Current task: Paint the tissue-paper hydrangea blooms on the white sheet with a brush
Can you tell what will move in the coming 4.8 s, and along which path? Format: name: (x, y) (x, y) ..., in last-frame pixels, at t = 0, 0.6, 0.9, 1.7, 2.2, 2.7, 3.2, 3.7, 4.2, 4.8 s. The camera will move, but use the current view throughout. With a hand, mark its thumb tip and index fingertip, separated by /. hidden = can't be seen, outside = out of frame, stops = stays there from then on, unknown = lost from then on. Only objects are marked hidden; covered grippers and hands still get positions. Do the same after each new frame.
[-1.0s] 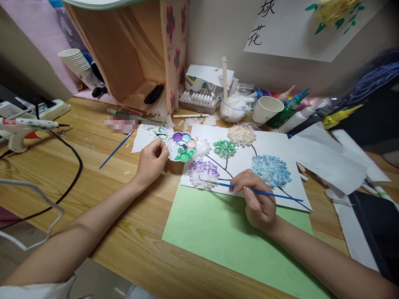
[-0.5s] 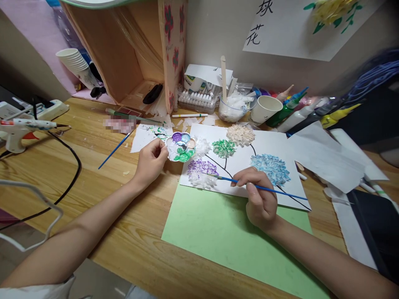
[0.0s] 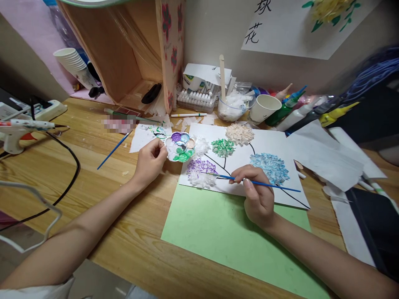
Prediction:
flower-shaped paint palette: (180, 147) (180, 147) (181, 148) (192, 162) (182, 149) (180, 147) (180, 148) (180, 147) (180, 147) (184, 153)
long blue paintbrush: (251, 181) (253, 182) (253, 182) (235, 179) (258, 188) (254, 191) (254, 190) (251, 191) (251, 192) (244, 186)
left hand: (167, 148)/(162, 155) (167, 148)/(163, 155) (167, 149)/(163, 156) (174, 163)/(171, 168) (167, 151)/(163, 158) (164, 148)/(161, 155) (165, 149)/(162, 156) (165, 149)/(162, 156) (166, 149)/(162, 155) (169, 153)/(165, 160)
right hand: (245, 179)/(236, 183) (247, 178)/(237, 183) (246, 179)/(235, 184) (237, 185)/(220, 172) (255, 187)/(242, 187) (246, 186)/(237, 194) (246, 186)/(237, 194) (246, 188)/(237, 195) (243, 187)/(233, 193) (243, 189)/(230, 183)

